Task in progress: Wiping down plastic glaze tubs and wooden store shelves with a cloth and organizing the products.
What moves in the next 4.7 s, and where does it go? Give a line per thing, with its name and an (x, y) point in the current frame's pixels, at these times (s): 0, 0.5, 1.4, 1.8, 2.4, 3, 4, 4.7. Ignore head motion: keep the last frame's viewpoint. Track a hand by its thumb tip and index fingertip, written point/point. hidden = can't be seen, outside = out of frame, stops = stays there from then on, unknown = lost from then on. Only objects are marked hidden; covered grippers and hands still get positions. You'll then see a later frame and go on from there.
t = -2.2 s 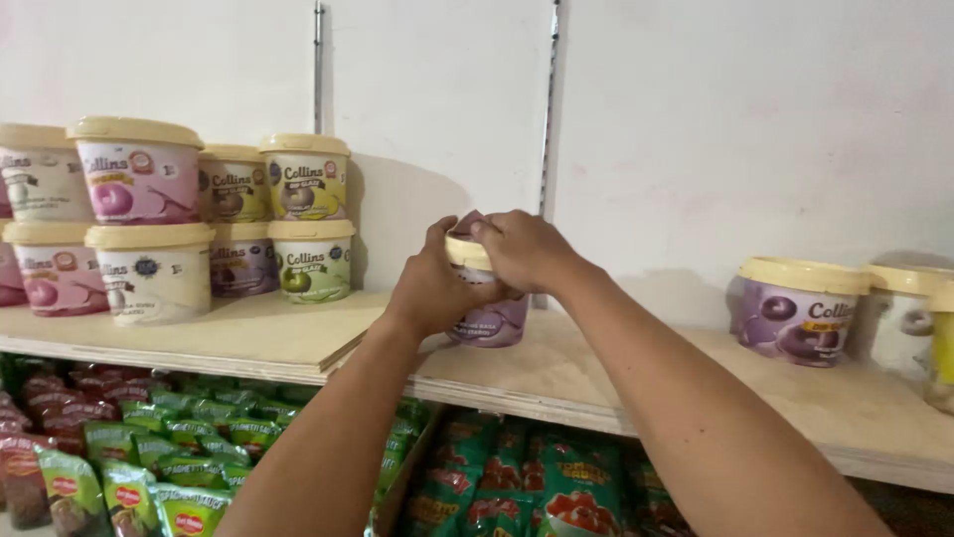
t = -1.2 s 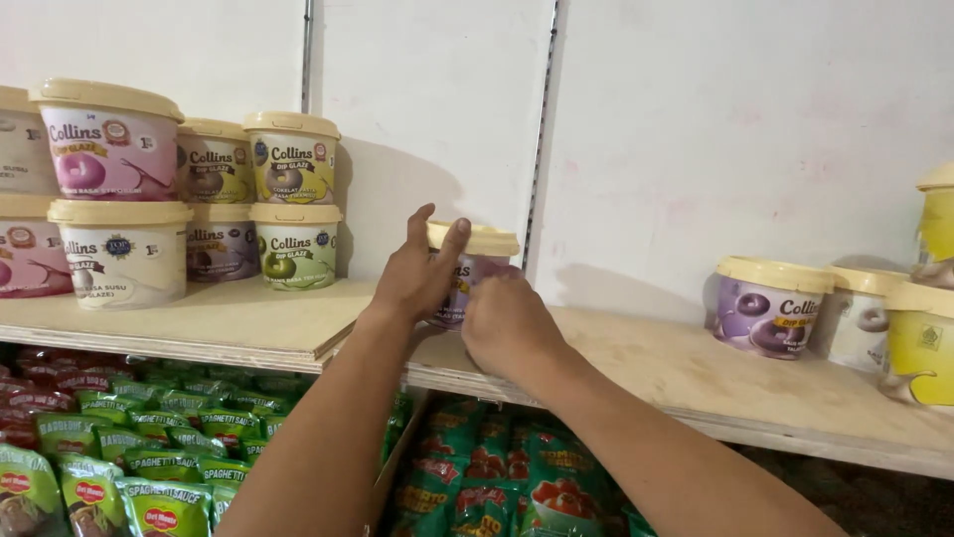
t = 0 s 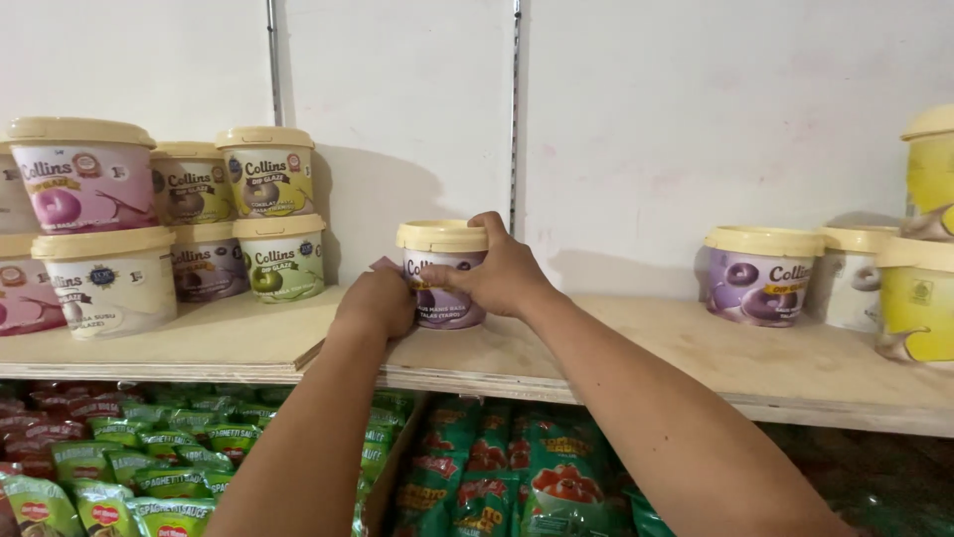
small purple glaze tub with cream lid: (443, 276) (544, 263) (795, 184) (784, 182) (802, 182) (800, 184) (774, 187) (774, 187)
pinkish-purple wiping cloth: (388, 268) (481, 259) (747, 189) (763, 230) (785, 287) (782, 295) (610, 297) (399, 330)
left hand: (407, 297)/(388, 277) (497, 296)/(498, 283) (763, 210)/(710, 207) (756, 273)/(736, 205) (767, 282)/(758, 219) (765, 290)/(753, 221) (602, 293)/(578, 308) (366, 263)/(323, 223)
right hand: (420, 281)/(476, 220) (531, 258)/(574, 216) (793, 164)/(847, 127) (795, 152)/(831, 122) (774, 201)/(904, 135) (757, 208)/(880, 162) (608, 322)/(597, 277) (373, 345)/(393, 287)

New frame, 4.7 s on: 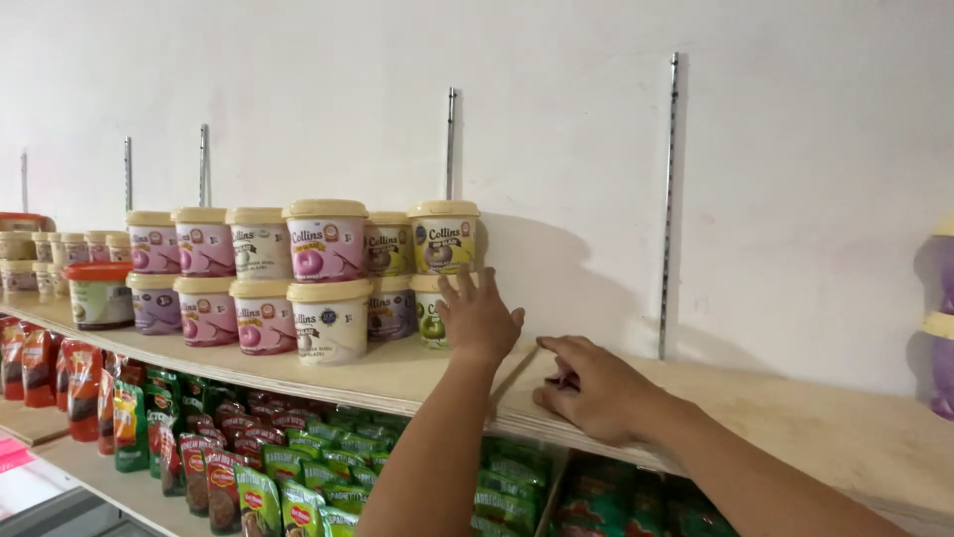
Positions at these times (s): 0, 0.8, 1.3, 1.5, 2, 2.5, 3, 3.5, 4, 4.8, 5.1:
small yellow glaze tub with cream lid: (444, 237) (444, 237) (436, 230) (443, 226) (590, 223) (668, 226) (652, 228) (761, 204) (879, 335) (825, 362) (819, 365)
small green glaze tub with cream lid: (441, 312) (448, 307) (442, 308) (449, 307) (598, 327) (659, 334) stops
pinkish-purple wiping cloth: (558, 382) (577, 362) (669, 401) (706, 416) (813, 433) (829, 432) (830, 433) (859, 425) outside (821, 330) (812, 323)
left hand: (521, 314)/(486, 276) (477, 294)/(407, 235) (474, 283)/(408, 247) (484, 284)/(425, 250) (643, 307)/(565, 255) (728, 320)/(632, 244) (738, 267)/(622, 238) (826, 250)/(706, 190) (935, 417)/(804, 300) (885, 380)/(733, 293) (837, 340)/(810, 276)
right hand: (536, 393)/(551, 340) (558, 373)/(567, 364) (692, 389)/(686, 382) (698, 391)/(696, 391) (802, 392)/(805, 391) (821, 409)/(846, 408) (827, 410)/(845, 415) (865, 358)/(880, 375) outside (845, 288)/(821, 310) (872, 295)/(815, 302)

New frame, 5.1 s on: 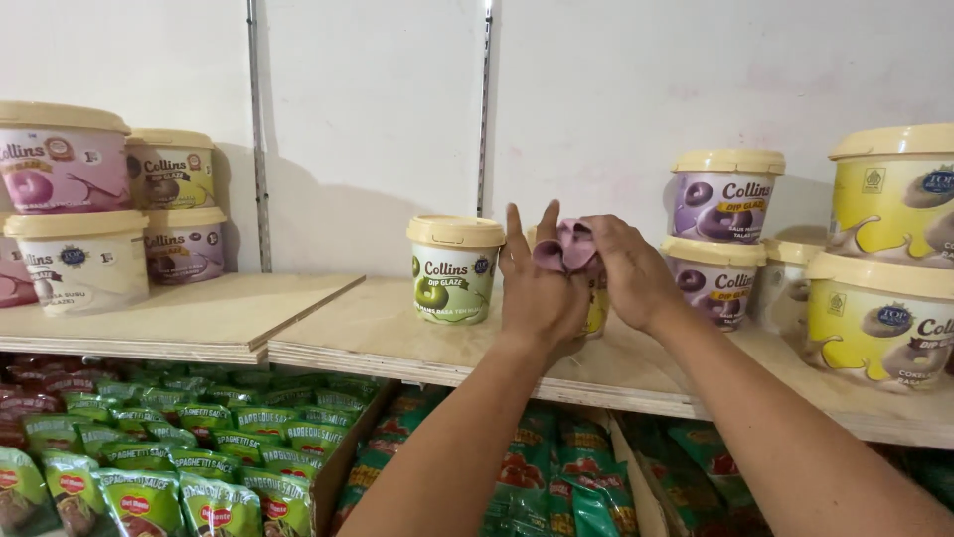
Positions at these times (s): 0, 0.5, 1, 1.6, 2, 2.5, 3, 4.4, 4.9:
small yellow glaze tub with cream lid: (574, 283) (576, 284) (590, 284) (596, 275) (617, 271) (688, 281) (702, 288) (684, 277) (712, 283)
pinkish-purple wiping cloth: (566, 248) (558, 256) (539, 264) (544, 264) (589, 240) (658, 201) (660, 187) hidden hidden
left hand: (585, 261)/(565, 206) (552, 271)/(533, 245) (578, 291)/(546, 279) (549, 300)/(514, 237) (548, 302)/(540, 289) (674, 204)/(664, 191) (706, 239)/(694, 195) (596, 282)/(572, 285) (625, 318)/(590, 312)
right hand: (601, 219)/(573, 229) (599, 218)/(604, 243) (570, 260)/(634, 239) (577, 285)/(635, 229) (597, 319)/(656, 240) (648, 329)/(782, 210) (651, 320)/(814, 212) (671, 307)/(737, 226) (700, 289)/(752, 237)

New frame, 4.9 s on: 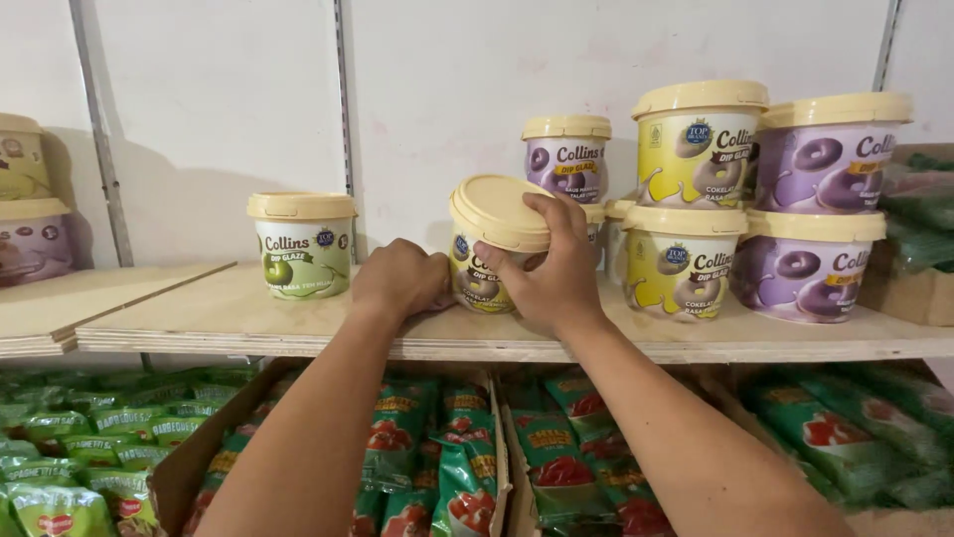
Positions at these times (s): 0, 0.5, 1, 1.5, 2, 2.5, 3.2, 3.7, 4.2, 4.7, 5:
small yellow glaze tub with cream lid: (499, 245) (508, 262) (529, 260) (537, 259) (540, 259) (543, 258) (548, 258) (538, 262) stops
small green glaze tub with cream lid: (304, 246) (304, 246) (304, 246) (304, 246) (304, 246) (304, 246) (304, 246) (304, 246) (304, 246) (294, 241) (280, 237)
pinkish-purple wiping cloth: hidden hidden hidden hidden hidden hidden hidden hidden (272, 155) (240, 186) (147, 144)
left hand: (450, 285)/(425, 282) (492, 291)/(476, 273) (540, 297)/(486, 279) (541, 317)/(502, 272) (545, 323)/(504, 271) (540, 321)/(499, 273) (548, 322)/(507, 278) (496, 251)/(462, 238) (278, 179)/(281, 159) (231, 170)/(246, 186) (132, 132)/(163, 142)
right hand: (481, 250)/(526, 199) (521, 229)/(540, 193) (558, 231)/(567, 215) (564, 228)/(574, 218) (569, 227)/(578, 213) (576, 225)/(583, 213) (603, 214)/(595, 205) (570, 198)/(562, 159) (385, 255)/(367, 205) (260, 264)/(345, 161) (247, 286)/(293, 163)

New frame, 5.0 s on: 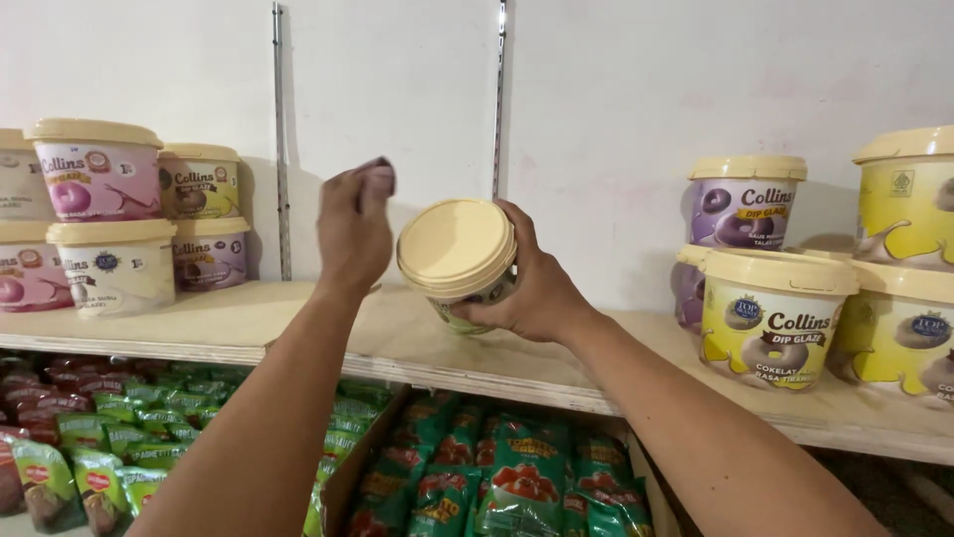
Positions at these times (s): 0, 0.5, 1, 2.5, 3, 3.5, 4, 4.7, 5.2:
small green glaze tub with cream lid: (464, 267) (516, 283) (537, 290) (533, 279) (531, 281) (514, 276) (528, 289) (602, 213) (822, 184)
pinkish-purple wiping cloth: (376, 180) (529, 217) (535, 238) (563, 209) (534, 211) (568, 267) (568, 288) (668, 218) (920, 223)
left hand: (369, 171)/(385, 179) (505, 216)/(521, 197) (542, 257)/(478, 226) (567, 319)/(497, 236) (567, 321)/(505, 235) (539, 311)/(487, 253) (556, 285)/(492, 253) (619, 235)/(536, 171) (825, 185)/(715, 114)
right hand: (455, 316)/(498, 199) (501, 290)/(551, 223) (555, 221)/(566, 188) (542, 232)/(535, 219) (556, 223)/(553, 246) (558, 272)/(544, 269) (562, 289)/(582, 290) (670, 195)/(644, 157) (933, 150)/(900, 99)

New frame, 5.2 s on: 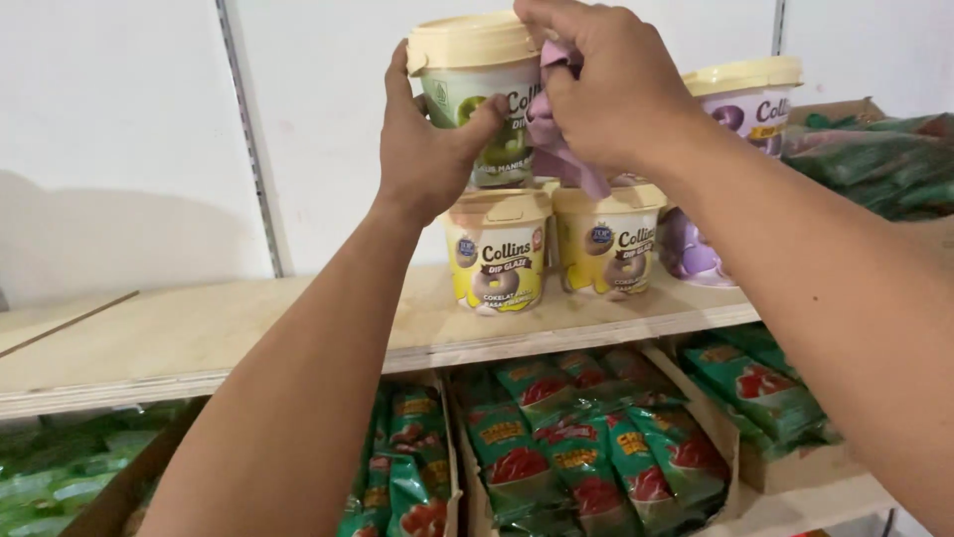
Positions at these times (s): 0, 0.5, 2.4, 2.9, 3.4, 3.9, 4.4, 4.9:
small green glaze tub with cream lid: (481, 103) (496, 115) stops
pinkish-purple wiping cloth: (560, 131) (576, 139) (516, 97) (522, 101) (528, 91) (451, 122) (378, 290) (291, 282)
left hand: (500, 105)/(405, 41) (485, 111)/(424, 78) (500, 162)/(501, 151) (488, 177)/(473, 174) (481, 175)/(443, 160) (371, 282)/(339, 277) (226, 307)/(245, 310) (22, 318)/(26, 335)
right hand: (550, 60)/(516, 11) (566, 48)/(539, 33) (499, 9)/(472, 6) (511, 22)/(479, 12) (495, 7)/(475, 2) (349, 157)/(327, 158) (234, 288)/(289, 246) (271, 299)/(305, 298)

